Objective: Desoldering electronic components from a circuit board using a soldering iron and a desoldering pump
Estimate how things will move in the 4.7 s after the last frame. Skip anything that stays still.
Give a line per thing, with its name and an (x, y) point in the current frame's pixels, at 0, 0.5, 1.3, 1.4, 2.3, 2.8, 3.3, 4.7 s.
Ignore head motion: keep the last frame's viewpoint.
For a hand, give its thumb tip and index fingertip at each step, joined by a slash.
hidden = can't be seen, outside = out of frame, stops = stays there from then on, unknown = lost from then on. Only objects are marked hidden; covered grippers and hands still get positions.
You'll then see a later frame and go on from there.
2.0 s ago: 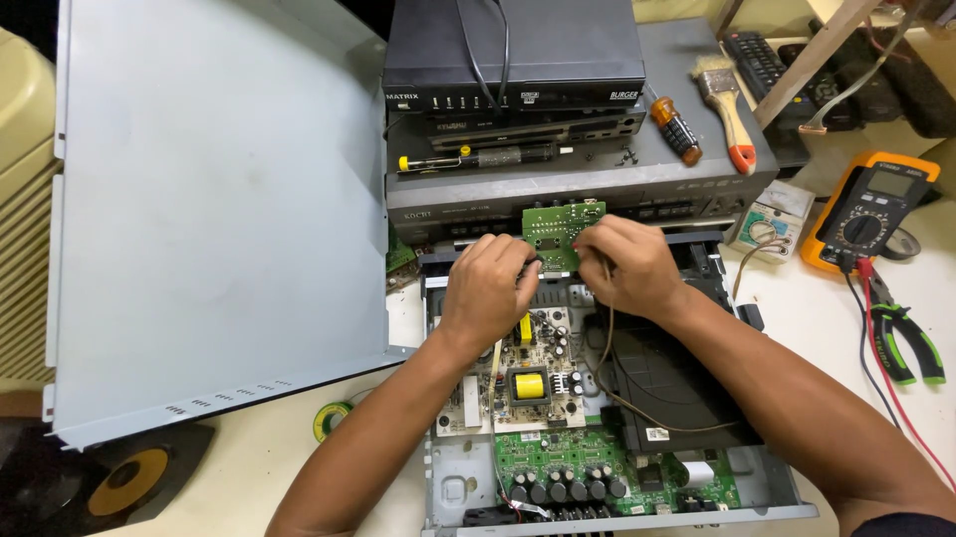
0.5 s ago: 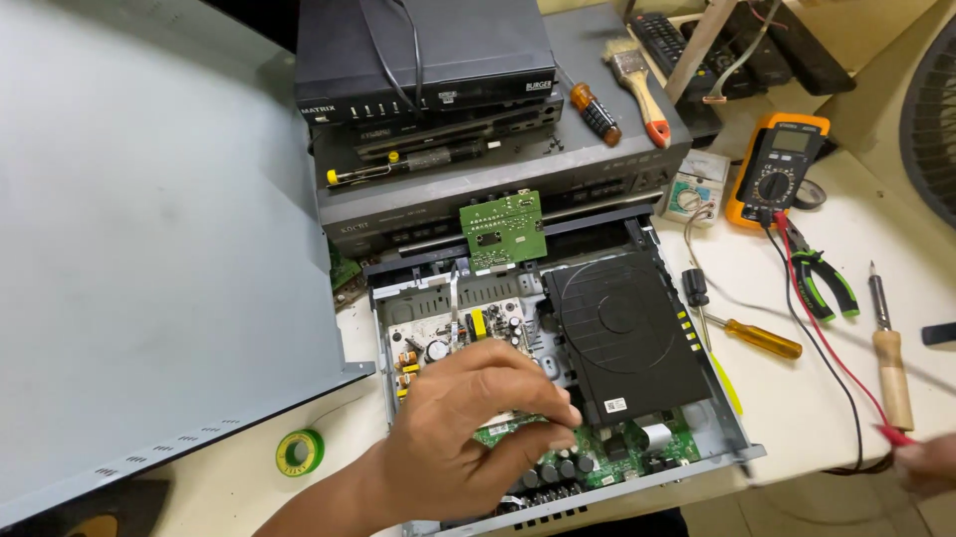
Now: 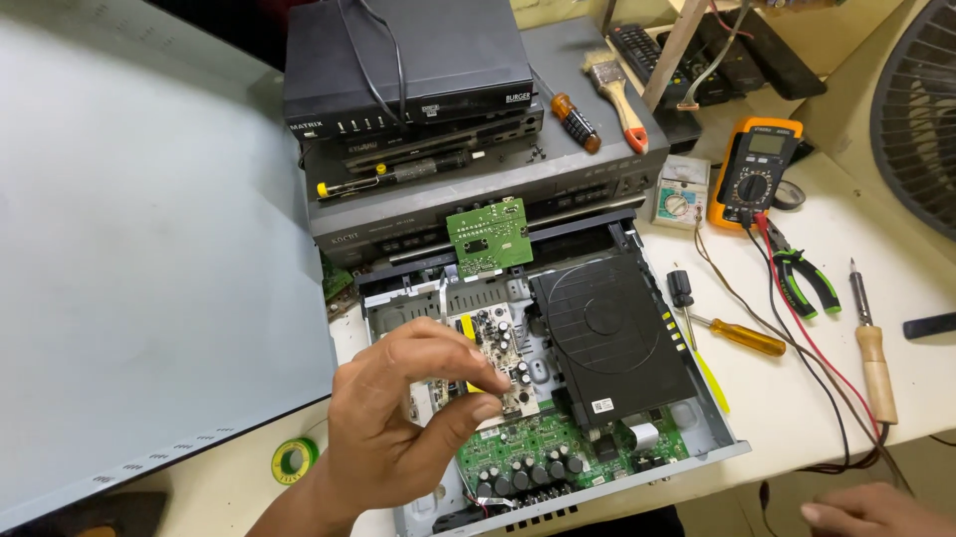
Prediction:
yellow-handled screwdriver: (736, 333) (736, 333) (736, 333) (736, 333) (736, 333) (736, 333) (736, 333) (623, 109)
stubby black screwdriver: (680, 291) (680, 291) (680, 291) (680, 291) (707, 298) (609, 40) hidden (597, 128)
left hand: (494, 396)/(477, 369) (441, 413)/(415, 381) (272, 514)/(193, 495) (240, 529)/(188, 507) (289, 497)/(243, 503) (269, 515)/(261, 504) outside/(294, 506) outside/(286, 512)
right hand: (799, 509)/(842, 536) (744, 535)/outside (691, 346)/(676, 308) (688, 345)/(678, 313) (743, 298)/(751, 295) (612, 54)/(630, 88) (558, 85)/(593, 89) (634, 117)/(641, 110)

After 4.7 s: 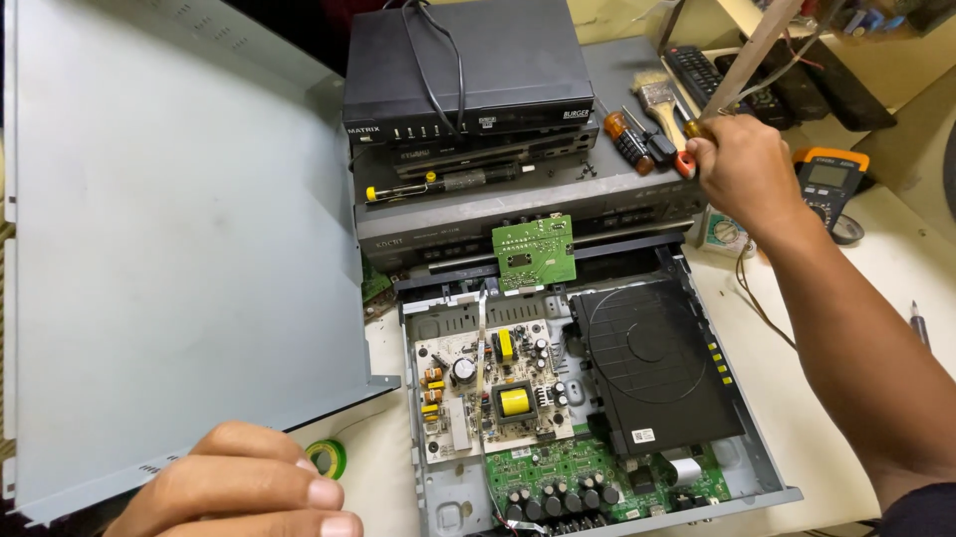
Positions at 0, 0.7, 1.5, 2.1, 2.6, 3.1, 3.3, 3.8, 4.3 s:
orange and black screwdriver: (627, 142) (627, 142) (627, 142) (619, 136) (622, 132) (609, 141) (609, 141) (609, 141) (606, 132)
left hand: outside/(352, 521) outside/(353, 518) outside/(353, 521) outside/(352, 516) outside/(353, 529) (285, 515)/(298, 524) (291, 498)/(300, 526) outside/(350, 527) (339, 535)/(351, 518)
right hand: (694, 137)/(700, 130) (712, 154)/(719, 129) (670, 175)/(665, 142) (623, 171)/(622, 140) (618, 167)/(623, 136) (728, 217)/(738, 212) (842, 293)/(847, 279) (767, 250)/(779, 222) (617, 170)/(613, 153)

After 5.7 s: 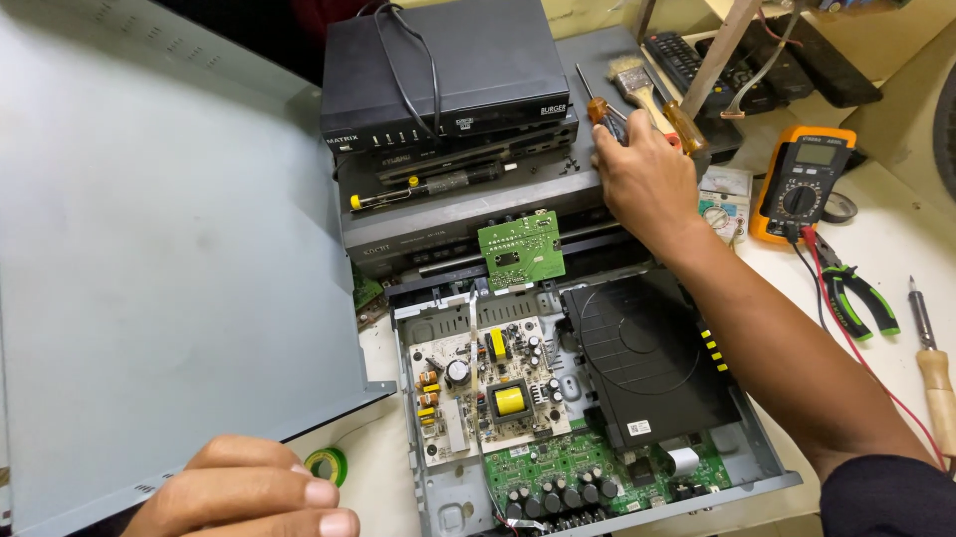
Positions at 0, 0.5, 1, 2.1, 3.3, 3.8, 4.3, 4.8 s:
wooden-handled soldering iron: (935, 370) (935, 370) (935, 370) (935, 370) (855, 303) hidden (740, 212) (746, 286)
left hand: outside/(352, 517) (314, 523)/(323, 516) unknown
right hand: (593, 156)/(604, 131) (827, 277)/(833, 271) (826, 333)/(855, 317) (761, 226)/(793, 221) (853, 330)/(871, 269) (739, 287)/(717, 279) (751, 230)/(729, 224) (773, 285)/(747, 259)

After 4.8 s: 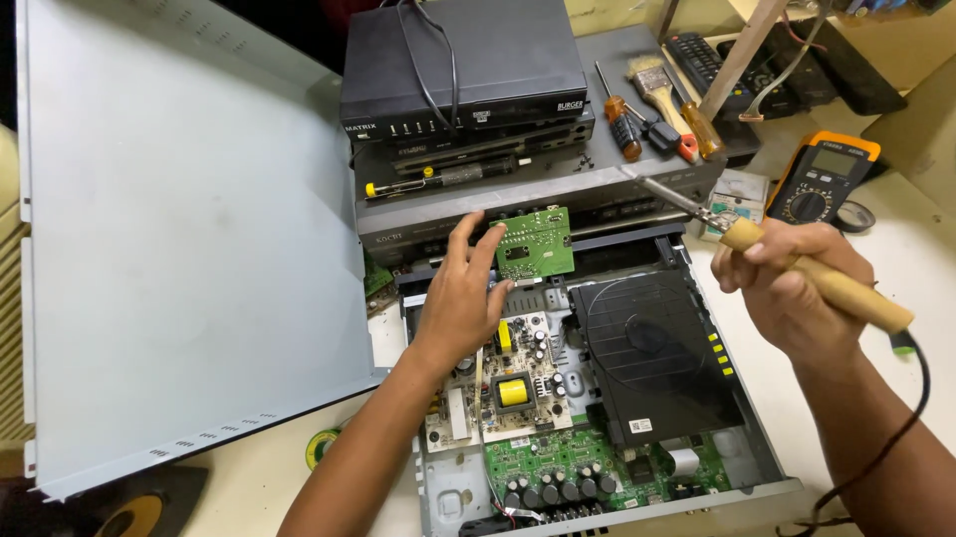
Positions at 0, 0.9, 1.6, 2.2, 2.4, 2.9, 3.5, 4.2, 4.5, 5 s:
wooden-handled soldering iron: (754, 242) (667, 246) (652, 266) stops
black and yellow desoldering pump: (445, 176) (445, 176) (445, 176) (445, 176) (445, 176) (445, 176) (445, 176) (445, 193) (439, 161) (395, 250)
left hand: (514, 284)/(502, 227) (500, 278)/(502, 230) (409, 391)/(404, 373) (346, 465)/(332, 442) (342, 456)/(329, 427) (343, 457)/(336, 417) (422, 302)/(421, 284) (369, 236)/(386, 209) (383, 179)/(374, 168) (277, 183)/(392, 211)
right hand: (784, 286)/(759, 259) (687, 261)/(671, 236) (687, 263)/(660, 248) (684, 264)/(657, 248) (684, 265)/(657, 251) stops

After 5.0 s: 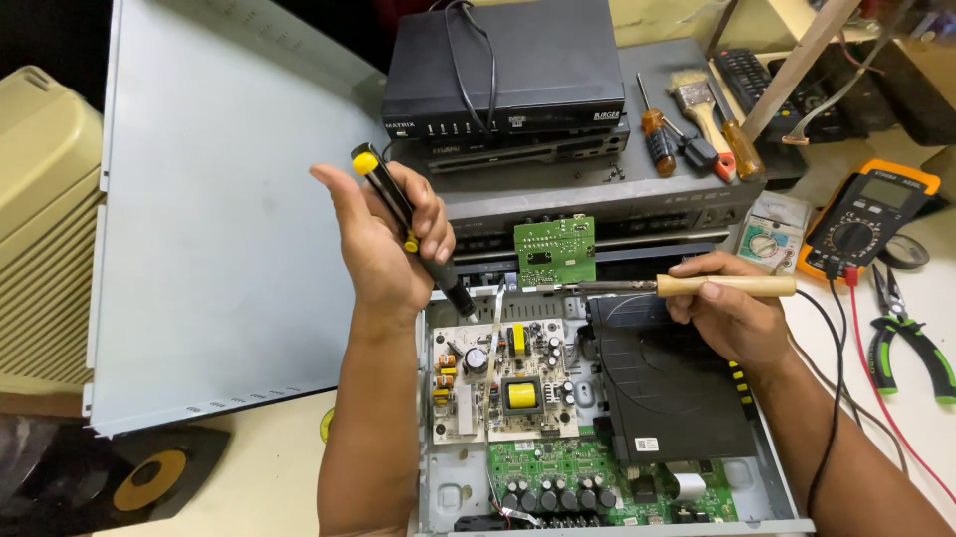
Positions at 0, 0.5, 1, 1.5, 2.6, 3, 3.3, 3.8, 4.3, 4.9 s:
black and yellow desoldering pump: (418, 243) (409, 229) (380, 233) (389, 221) (371, 222) (375, 223) (392, 230) (389, 208) (393, 209) (367, 215)
left hand: (315, 171)/(419, 206) (385, 178)/(397, 142) (329, 176)/(399, 227) (353, 178)/(372, 164) (391, 181)/(313, 110) (417, 191)/(348, 200) (399, 220)/(309, 142) (423, 192)/(324, 116) (414, 194)/(354, 106) (382, 196)/(348, 203)

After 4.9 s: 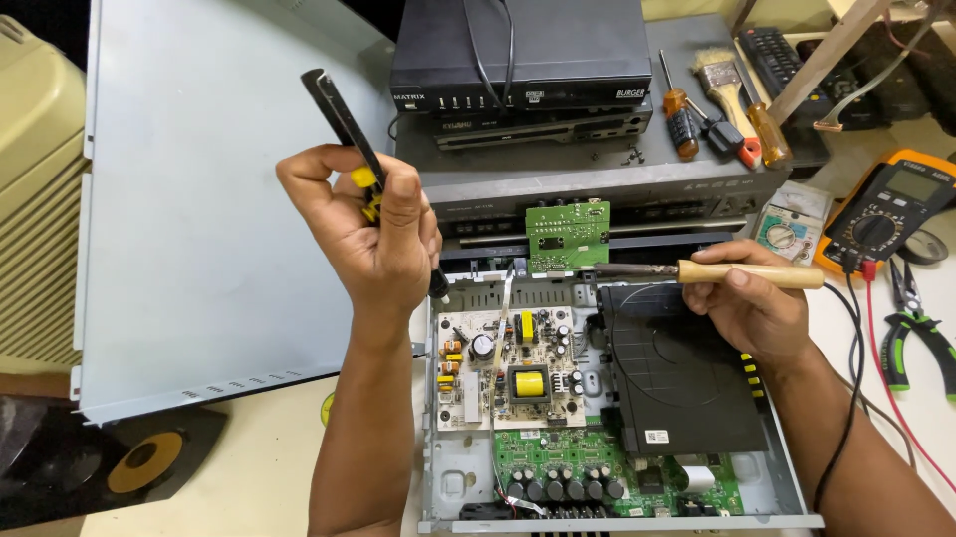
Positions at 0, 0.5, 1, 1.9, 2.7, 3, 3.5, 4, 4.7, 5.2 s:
wooden-handled soldering iron: (696, 272) (698, 271) (697, 271) (697, 271) (698, 269) (682, 269) (656, 253) (646, 247) stops
black and yellow desoldering pump: (381, 191) (430, 200) (458, 189) (424, 194) (403, 163) (443, 205) (448, 216) (442, 221) (447, 224) (438, 227)
left hand: (401, 170)/(361, 176) (440, 181)/(342, 92) (483, 184)/(376, 91) (454, 175)/(415, 165) (420, 157)/(418, 127) (451, 206)/(455, 199) (462, 219)/(455, 211) (462, 224)/(446, 215) (454, 232)/(454, 215) (453, 232)/(452, 221)
right hand: (731, 277)/(702, 257) (734, 278)/(704, 259) (736, 276)/(704, 257) (735, 277)/(704, 257) (737, 274)/(706, 254) (720, 280)/(687, 254) (683, 267)/(659, 240) (676, 267)/(650, 232) stops

